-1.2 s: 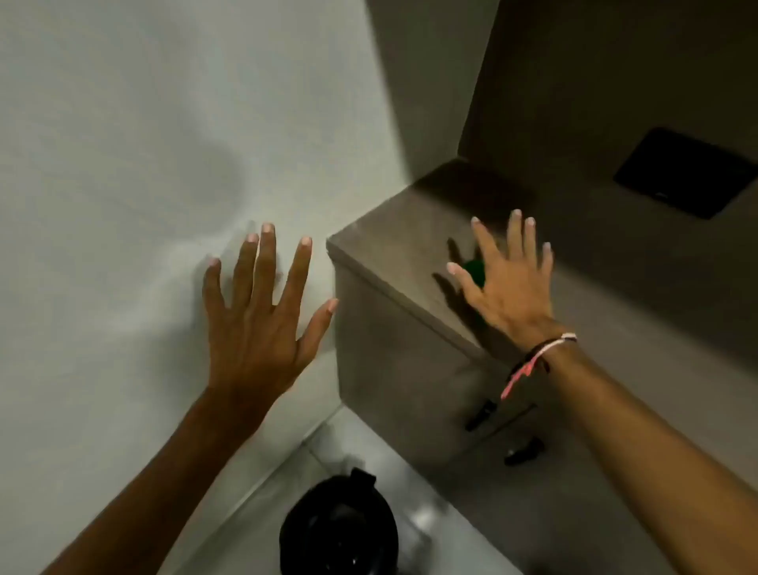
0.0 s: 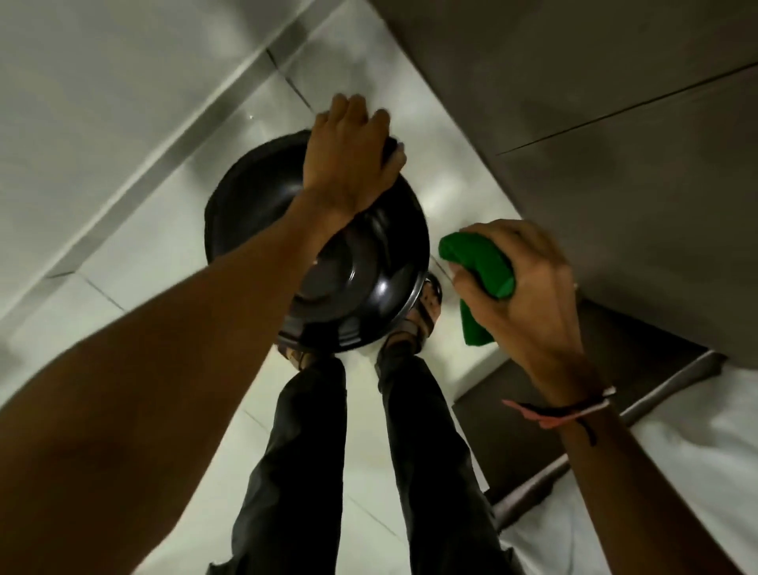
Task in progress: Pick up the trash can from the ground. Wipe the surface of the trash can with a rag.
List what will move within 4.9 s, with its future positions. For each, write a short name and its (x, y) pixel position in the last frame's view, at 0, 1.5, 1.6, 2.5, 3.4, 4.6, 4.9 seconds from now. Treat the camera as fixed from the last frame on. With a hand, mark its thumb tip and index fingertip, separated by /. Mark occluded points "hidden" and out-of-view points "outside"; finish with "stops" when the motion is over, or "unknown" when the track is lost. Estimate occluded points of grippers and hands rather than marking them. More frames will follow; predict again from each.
black pedal trash can: (317, 243) (253, 257) (250, 260) (270, 254) (287, 274) (273, 304) (279, 314)
green rag: (480, 275) (247, 210) (296, 209) (357, 243) (367, 260) (334, 278) (377, 267)
left hand: (397, 143)/(370, 132) (121, 194)/(155, 202) (114, 211)/(146, 217) (135, 184)/(162, 191) (190, 251)/(207, 252) (277, 312)/(269, 278) (296, 336)/(277, 299)
right hand: (455, 266)/(462, 235) (238, 235)/(240, 209) (292, 212)/(305, 199) (348, 236)/(347, 223) (360, 243)/(354, 250) (326, 272)/(330, 245) (372, 263)/(376, 247)

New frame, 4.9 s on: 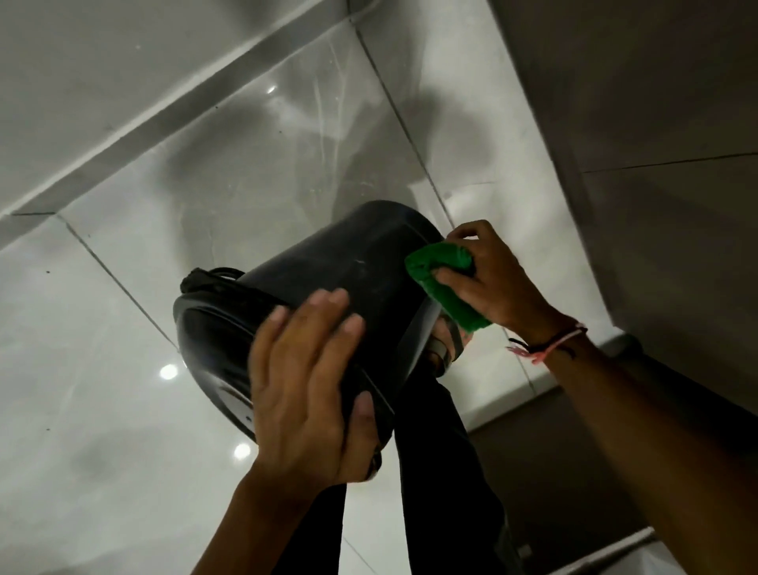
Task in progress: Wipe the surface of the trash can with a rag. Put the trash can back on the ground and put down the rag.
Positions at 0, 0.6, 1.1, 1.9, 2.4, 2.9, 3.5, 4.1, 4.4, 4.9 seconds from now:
black pedal trash can: (320, 320) (323, 334) (320, 340) (319, 359) (321, 365) (323, 365) (322, 365) (350, 291) (362, 201) hidden
green rag: (445, 280) (419, 361) (380, 316) (396, 268) (417, 281) (369, 352) (392, 364) (585, 243) (638, 140) hidden
left hand: (361, 366)/(341, 309) (299, 356)/(236, 297) (276, 325)/(250, 261) (279, 356)/(264, 296) (257, 378)/(249, 314) (292, 347)/(285, 299) (330, 300)/(318, 264) (373, 167)/(294, 192) outside/(294, 48) unknown
right hand: (436, 272)/(441, 253) (402, 372)/(401, 348) (360, 320)/(375, 283) (375, 264)/(381, 260) (399, 276)/(415, 270) (345, 373)/(357, 323) (365, 371)/(377, 321) (624, 236)/(576, 195) (715, 102)/(619, 63) unknown

